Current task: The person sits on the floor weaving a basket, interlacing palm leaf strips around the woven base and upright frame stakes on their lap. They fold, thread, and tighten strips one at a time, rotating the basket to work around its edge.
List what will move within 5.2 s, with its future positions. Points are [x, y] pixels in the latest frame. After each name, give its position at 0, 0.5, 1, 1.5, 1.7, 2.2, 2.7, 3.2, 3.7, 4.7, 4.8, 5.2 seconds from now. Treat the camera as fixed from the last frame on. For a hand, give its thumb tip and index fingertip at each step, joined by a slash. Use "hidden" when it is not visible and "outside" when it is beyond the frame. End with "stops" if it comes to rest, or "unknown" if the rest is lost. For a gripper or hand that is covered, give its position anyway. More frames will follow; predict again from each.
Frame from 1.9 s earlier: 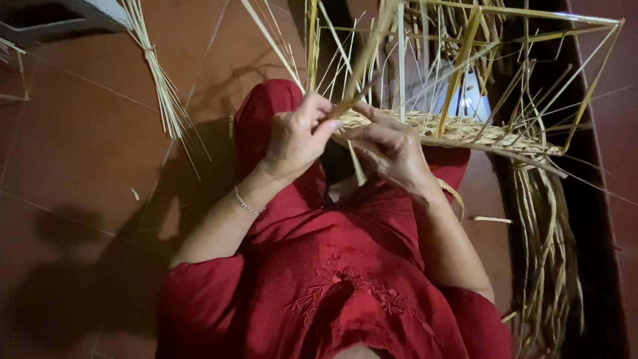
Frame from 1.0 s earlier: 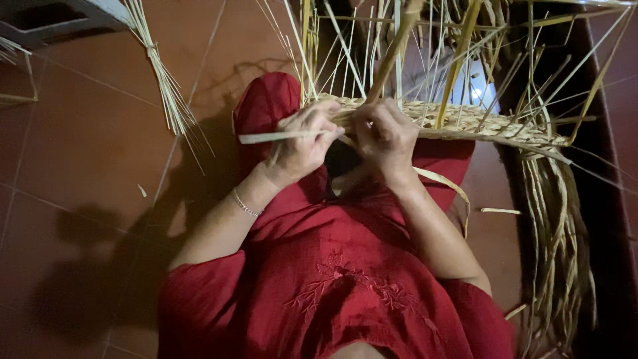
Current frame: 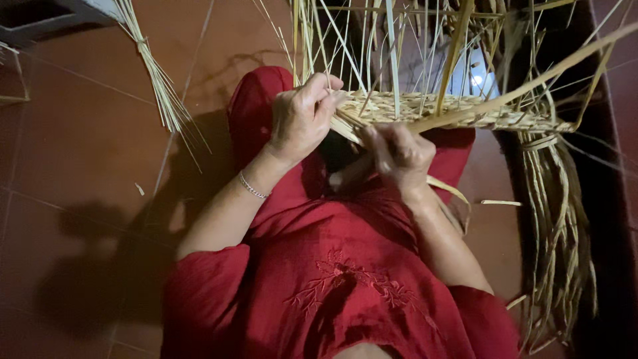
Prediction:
woven basket with upright stakes: [435, 105] [435, 121] [402, 131] [407, 124] [406, 122] [405, 124] [440, 118] [453, 110] [450, 107] stops
long dried palm leaf strip: hidden hidden hidden hidden hidden [547, 250] [454, 180] [461, 156] [451, 134] [441, 129] stops
left hand: [341, 91]/[336, 86] [329, 106]/[330, 97] [290, 117]/[288, 111] [288, 115]/[287, 107] [289, 117]/[287, 108] [290, 116]/[287, 109] [327, 129]/[329, 121] [345, 137]/[347, 134] [346, 127]/[348, 124] [354, 111]/[363, 107] [350, 118]/[368, 106] [353, 121]/[364, 113]
right hand: [371, 124]/[378, 129] [413, 199]/[426, 209] [509, 194]/[515, 194] [538, 166]/[549, 166] [538, 166]/[546, 164] [549, 208]/[554, 200] [471, 196]/[476, 192] [372, 135]/[389, 133] [367, 120]/[384, 122] [370, 154]/[367, 144] [374, 153]/[368, 147] [414, 143]/[379, 157]

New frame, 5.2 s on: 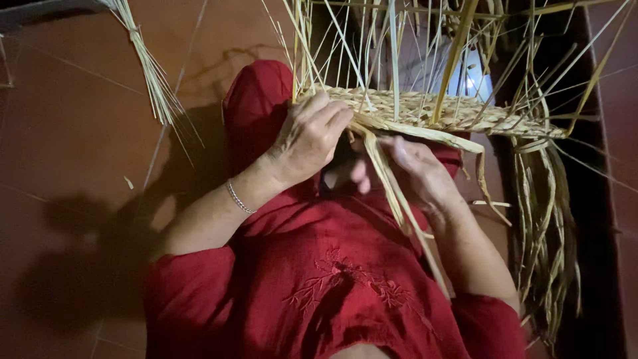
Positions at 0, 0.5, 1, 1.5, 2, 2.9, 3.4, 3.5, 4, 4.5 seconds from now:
woven basket with upright stakes: [431, 108] [430, 105] [430, 105] [430, 104] [428, 108] [426, 111] [420, 122] [419, 121] [417, 111] [421, 115]
long dried palm leaf strip: [427, 134] [442, 155] [429, 164] hidden hidden hidden hidden hidden hidden hidden
left hand: [337, 119]/[348, 111] [339, 103]/[334, 84] [358, 110]/[346, 109] [348, 113]/[353, 100] [347, 129]/[342, 116] [346, 96]/[347, 82] [333, 116]/[328, 59] [336, 117]/[330, 56] [331, 108]/[322, 41] [348, 110]/[335, 103]
right hand: [398, 144]/[363, 157] [373, 114]/[371, 93] [353, 144]/[347, 129] [389, 114]/[404, 86] [364, 113]/[387, 111] [402, 194]/[416, 201] [414, 170]/[410, 150] [406, 155]/[410, 122] [422, 133]/[436, 106] [363, 173]/[376, 159]

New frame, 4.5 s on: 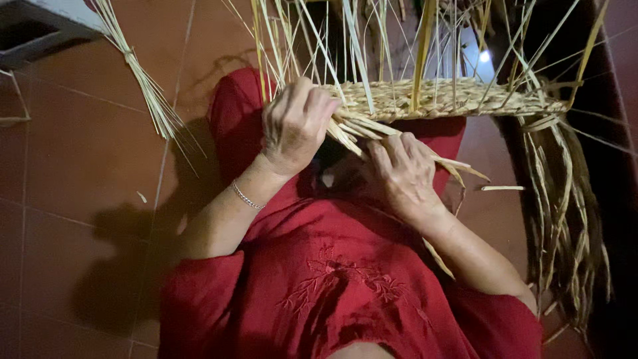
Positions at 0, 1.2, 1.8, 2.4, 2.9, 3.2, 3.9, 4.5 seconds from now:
left hand: [339, 99]/[324, 93] [336, 117]/[355, 98] [364, 120]/[354, 106] [340, 117]/[360, 96] [352, 129]/[347, 124] [352, 126]/[348, 117] [361, 111]/[350, 111] [354, 88]/[352, 75]
right hand: [362, 162]/[371, 146] [388, 132]/[384, 121] [414, 104]/[433, 110] [431, 103]/[432, 104] [376, 102]/[403, 102] [392, 107]/[417, 107] [396, 150]/[405, 150] [395, 149]/[408, 146]

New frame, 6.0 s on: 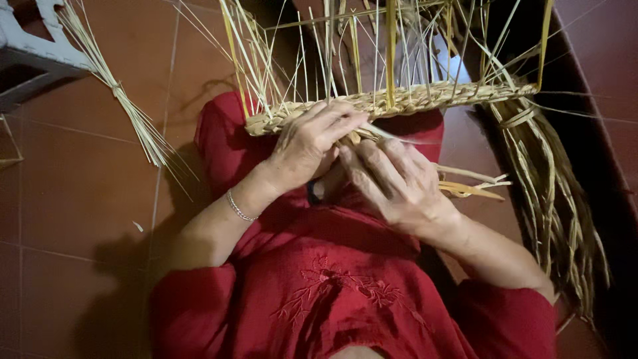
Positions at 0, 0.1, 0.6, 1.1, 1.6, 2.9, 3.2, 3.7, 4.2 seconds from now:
left hand: [339, 134]/[362, 116] [351, 131]/[361, 119] [342, 115]/[344, 117] [353, 151]/[339, 147] [349, 116]/[348, 115] [339, 118]/[358, 99] [363, 120]/[368, 114] [357, 114]/[355, 106] [347, 115]/[348, 107]
right hand: [363, 154]/[350, 140] [373, 138]/[367, 120] [393, 108]/[399, 113] [354, 114]/[382, 112] [372, 115]/[391, 119] [393, 125]/[400, 117] [395, 122]/[403, 108] [378, 113]/[382, 90] [381, 131]/[384, 119]

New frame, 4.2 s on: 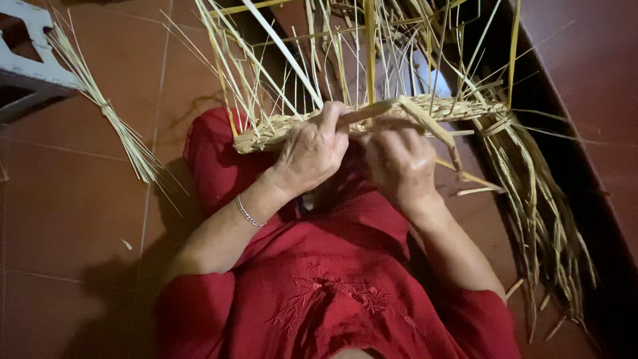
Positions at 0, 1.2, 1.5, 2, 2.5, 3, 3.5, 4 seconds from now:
left hand: [337, 128]/[338, 120] [363, 118]/[361, 119] [354, 126]/[348, 129] [351, 122]/[345, 121] [351, 111]/[339, 66] [355, 117]/[359, 112] [332, 145]/[353, 125] [355, 102]/[354, 82]
right hand: [370, 143]/[372, 131] [433, 113]/[473, 86] [376, 135]/[375, 117] [361, 128]/[385, 126] [385, 145]/[388, 150] [362, 172]/[378, 140] [398, 172]/[385, 141] [504, 114]/[456, 79]

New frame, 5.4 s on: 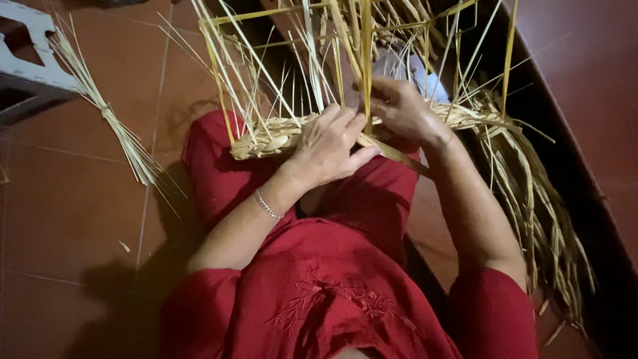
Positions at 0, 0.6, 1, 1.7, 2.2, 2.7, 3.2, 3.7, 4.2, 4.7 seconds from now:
woven basket with upright stakes: [367, 122] [368, 123] [366, 127] [353, 129] [358, 125] [356, 128] [357, 127] [354, 124] stops
left hand: [374, 152]/[363, 121] [350, 133]/[360, 127] [351, 141]/[354, 138] [334, 145]/[340, 139] [331, 140]/[347, 120] [341, 151]/[368, 131] [360, 121]/[360, 103] [365, 104]/[356, 100] [381, 121]/[373, 120] [363, 121]/[360, 119]
right hand: [369, 103]/[359, 84] [399, 132]/[402, 113] [388, 166]/[394, 127] [384, 173]/[385, 162] [470, 195]/[464, 175] [429, 192]/[406, 167] [386, 118]/[389, 93] [377, 149]/[372, 137] [390, 140]/[396, 117] [401, 101]/[406, 92]

